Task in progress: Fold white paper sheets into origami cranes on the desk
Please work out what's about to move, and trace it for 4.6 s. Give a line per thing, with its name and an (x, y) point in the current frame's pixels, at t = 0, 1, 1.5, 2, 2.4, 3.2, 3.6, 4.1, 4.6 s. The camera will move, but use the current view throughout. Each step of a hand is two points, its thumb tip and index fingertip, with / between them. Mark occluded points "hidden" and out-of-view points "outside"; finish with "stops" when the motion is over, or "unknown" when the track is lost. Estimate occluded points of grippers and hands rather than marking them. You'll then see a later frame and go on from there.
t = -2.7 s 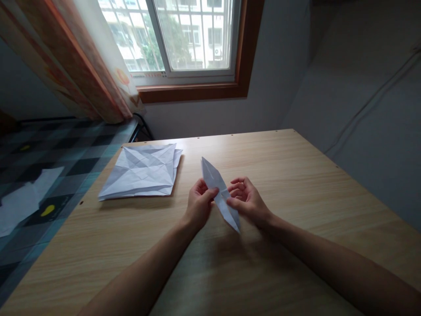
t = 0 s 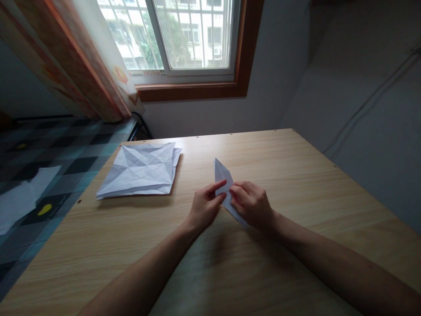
creased white origami paper sheet: (226, 190) (228, 195) (229, 194) (227, 193) (229, 196) (230, 203) (229, 202) (226, 187) (225, 186)
left hand: (228, 195)/(226, 182) (227, 198)/(229, 183) (227, 199)/(230, 185) (224, 195)/(224, 181) (227, 194)/(217, 190) (232, 198)/(218, 190) (230, 196)/(215, 190) (219, 187)/(213, 178) (218, 188)/(213, 181)
right hand: (235, 194)/(229, 193) (232, 197)/(230, 194) (236, 197)/(232, 198) (235, 189)/(235, 191) (236, 193)/(234, 178) (235, 205)/(227, 187) (233, 201)/(228, 191) (235, 183)/(237, 177) (237, 183)/(238, 179)

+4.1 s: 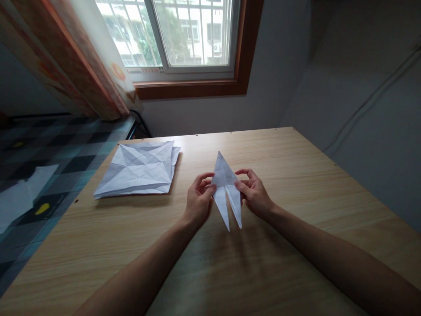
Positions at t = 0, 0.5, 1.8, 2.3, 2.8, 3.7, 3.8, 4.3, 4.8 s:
left hand: (219, 186)/(212, 177) (217, 187)/(212, 180) (219, 183)/(212, 179) (225, 197)/(226, 180) (225, 192)/(223, 181) (204, 177)/(201, 173) (205, 178)/(200, 169) (207, 181)/(203, 173) (210, 182)/(204, 167)
right hand: (235, 182)/(237, 176) (236, 182)/(238, 178) (233, 189)/(229, 184) (236, 184)/(238, 188) (236, 186)/(238, 190) (243, 188)/(249, 192) (243, 183)/(247, 187) (249, 183)/(244, 181) (237, 191)/(232, 194)

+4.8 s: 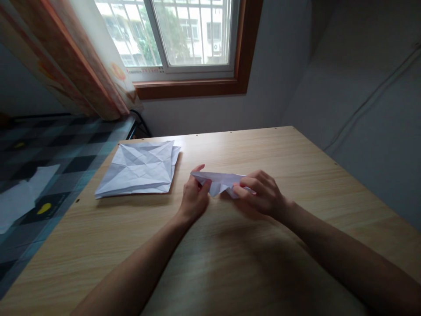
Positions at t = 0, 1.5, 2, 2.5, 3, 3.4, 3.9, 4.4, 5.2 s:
creased white origami paper sheet: (223, 183) (228, 176) (233, 169) (240, 194) (243, 200) (228, 186) (100, 94) (140, 167) (143, 162)
left hand: (210, 182)/(203, 166) (214, 197)/(220, 197) (207, 178)/(203, 178) (217, 191)/(217, 180) (217, 197)/(220, 191) (202, 181)/(197, 166) (82, 131)/(74, 113) (171, 167)/(166, 160) (155, 157)/(151, 152)
right hand: (236, 190)/(231, 193) (249, 211)/(235, 178) (260, 162)/(259, 165) (254, 163)/(262, 144) (245, 184)/(242, 168) (263, 167)/(263, 157) (262, 170)/(260, 160) (261, 170)/(259, 163) (261, 170)/(259, 164)

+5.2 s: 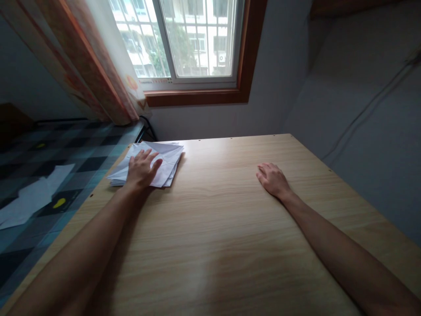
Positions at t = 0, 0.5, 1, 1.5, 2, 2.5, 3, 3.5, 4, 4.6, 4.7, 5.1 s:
creased white origami paper sheet: (151, 163) (143, 166) (143, 166) (143, 166) (147, 164) (146, 164) (148, 160) (214, 196) (229, 199) stops
left hand: (163, 159)/(159, 155) (193, 221)/(184, 159) (212, 252)/(217, 202) (213, 233)/(218, 206) (160, 187)/(163, 178) (165, 186)/(164, 175) (154, 172)/(159, 170) (250, 212)/(242, 209) (234, 208)/(224, 181) (227, 208)/(215, 178) (221, 205)/(210, 177) (213, 202)/(205, 176)
right hand: (258, 174)/(256, 169) (314, 168)/(291, 135) (253, 240)/(240, 196) (251, 221)/(245, 208) (255, 212)/(253, 215) (255, 212)/(253, 215) (256, 211)/(254, 214) (265, 194)/(262, 193) (247, 206)/(252, 172) (229, 206)/(230, 177) (237, 207)/(237, 176) (258, 203)/(253, 179)

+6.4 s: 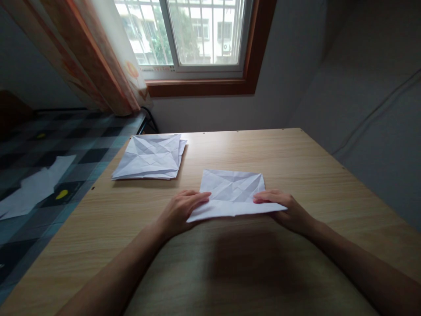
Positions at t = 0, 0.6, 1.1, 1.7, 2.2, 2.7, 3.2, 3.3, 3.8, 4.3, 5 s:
creased white origami paper sheet: (234, 196) (235, 190) (235, 189) (233, 189) (232, 190) (221, 190) stops
left hand: (207, 213)/(212, 197) (223, 202)/(216, 177) (236, 200)/(227, 177) (230, 199)/(222, 176) (219, 195)/(209, 174) (237, 218)/(239, 207) (231, 213)/(225, 208) (231, 215)/(225, 208) (230, 210)/(224, 209) (225, 206)/(222, 209) (224, 207)/(221, 209)
right hand: (264, 209)/(254, 201) (258, 194)/(260, 175) (238, 202)/(239, 172) (225, 202)/(226, 177) (246, 204)/(248, 179) (240, 218)/(242, 189) (245, 217)/(240, 210) (245, 217)/(240, 217) (244, 220)/(241, 223) (245, 219)/(238, 218) (246, 214)/(244, 202)

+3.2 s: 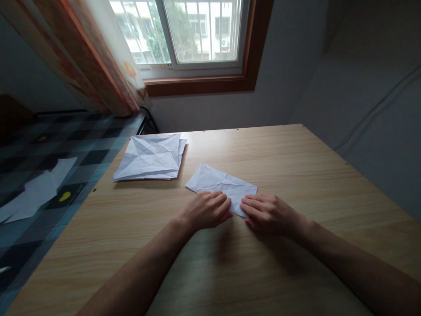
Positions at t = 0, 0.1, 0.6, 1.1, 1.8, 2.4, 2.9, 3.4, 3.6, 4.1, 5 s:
left hand: (232, 212)/(226, 207) (233, 214)/(226, 207) (231, 210)/(225, 208) (227, 206)/(224, 209) (225, 206)/(222, 209) (221, 194)/(227, 184) (221, 197)/(227, 187) (223, 201)/(221, 202) (222, 200)/(216, 203) (218, 191)/(215, 192) (225, 199)/(222, 198)
right hand: (246, 216)/(241, 209) (247, 217)/(241, 216) (246, 220)/(242, 223) (246, 219)/(240, 218) (247, 214)/(245, 201) (252, 190)/(247, 176) (243, 193)/(241, 182) (250, 200)/(245, 202) (249, 196)/(247, 201) (246, 189)/(242, 185) (253, 198)/(241, 187)

